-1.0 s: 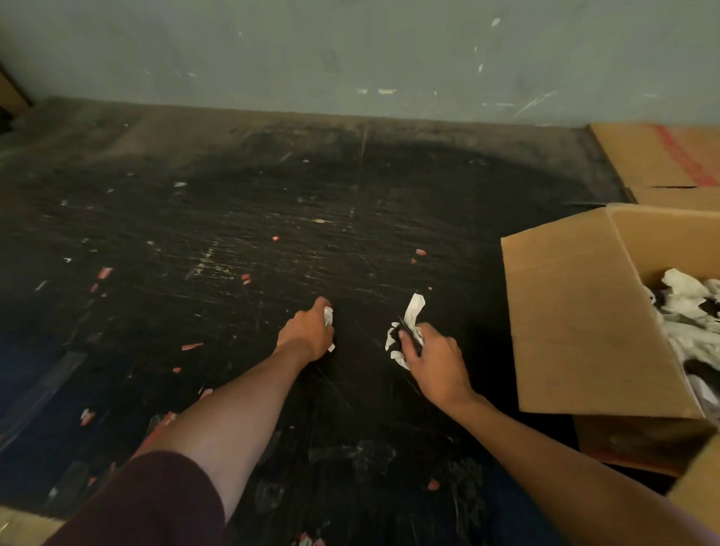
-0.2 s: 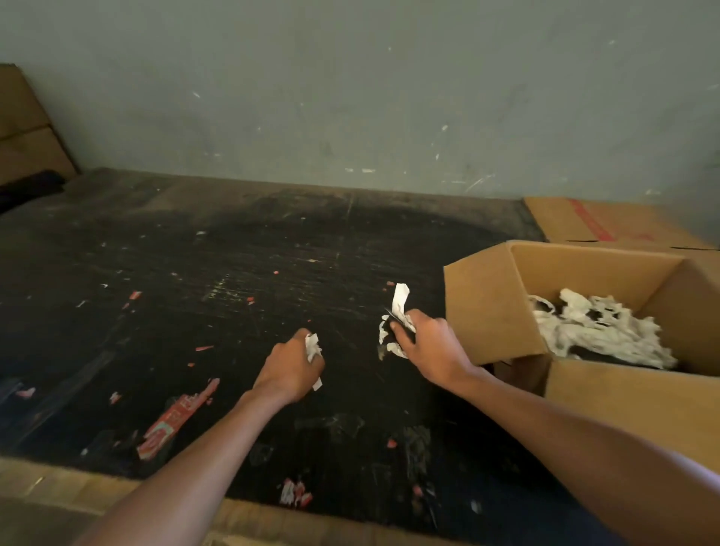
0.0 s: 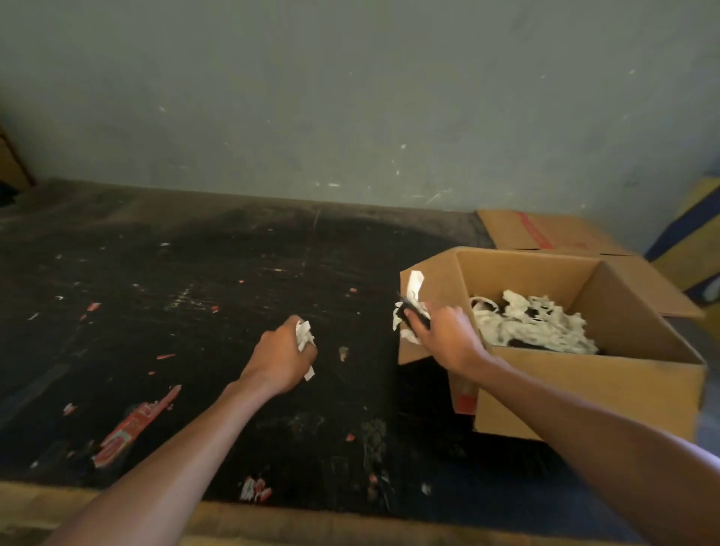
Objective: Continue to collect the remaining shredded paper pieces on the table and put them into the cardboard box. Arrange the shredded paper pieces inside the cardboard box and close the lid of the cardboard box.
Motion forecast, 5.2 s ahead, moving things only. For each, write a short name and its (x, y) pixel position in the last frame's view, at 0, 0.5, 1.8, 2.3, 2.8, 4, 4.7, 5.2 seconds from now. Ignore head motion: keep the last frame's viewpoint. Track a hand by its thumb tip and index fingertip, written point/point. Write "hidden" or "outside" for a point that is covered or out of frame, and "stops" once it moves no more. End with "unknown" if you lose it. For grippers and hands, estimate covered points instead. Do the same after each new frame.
small wad of white shredded paper: (304, 341) (497, 267) hidden hidden hidden hidden hidden hidden
bunch of black and white paper scraps: (411, 310) (557, 279) (481, 305) (481, 305) (481, 305) (481, 305) (481, 305) hidden
pile of shredded paper: (531, 326) (531, 326) (558, 322) (573, 316) (611, 337) stops
cardboard box with flaps: (546, 341) (546, 341) (546, 341) (546, 341) (546, 341) (548, 354) (561, 356) (559, 352)
left hand: (312, 343)/(310, 332) (504, 273)/(500, 263) (534, 349)/(513, 313) (560, 364)/(532, 337) (515, 329)/(508, 298) (452, 349)/(409, 347) (477, 323)/(453, 313) (555, 345)/(528, 340)
right hand: (408, 309)/(417, 317) (564, 278)/(581, 287) (531, 309)/(522, 294) (554, 348)/(535, 327) (670, 339)/(676, 343) (657, 381)/(630, 358) (697, 382)/(661, 359) (690, 401)/(677, 354)

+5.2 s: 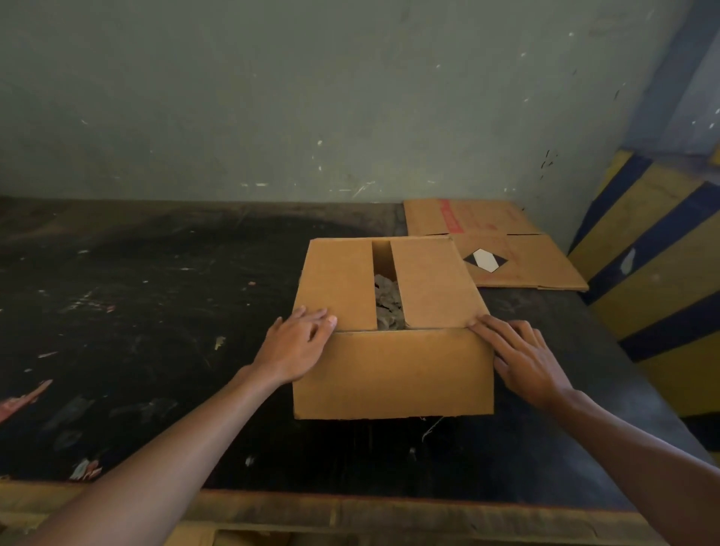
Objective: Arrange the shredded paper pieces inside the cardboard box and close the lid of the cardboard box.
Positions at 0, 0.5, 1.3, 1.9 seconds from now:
cardboard box with flaps: (391, 326) (387, 318) stops
left hand: (333, 316)/(333, 315) (297, 266)/(322, 282) (335, 271)/(309, 260) (333, 269)/(312, 261)
right hand: (493, 364)/(474, 320) (476, 334)/(473, 319) (449, 228)/(459, 230) (441, 202)/(454, 198)

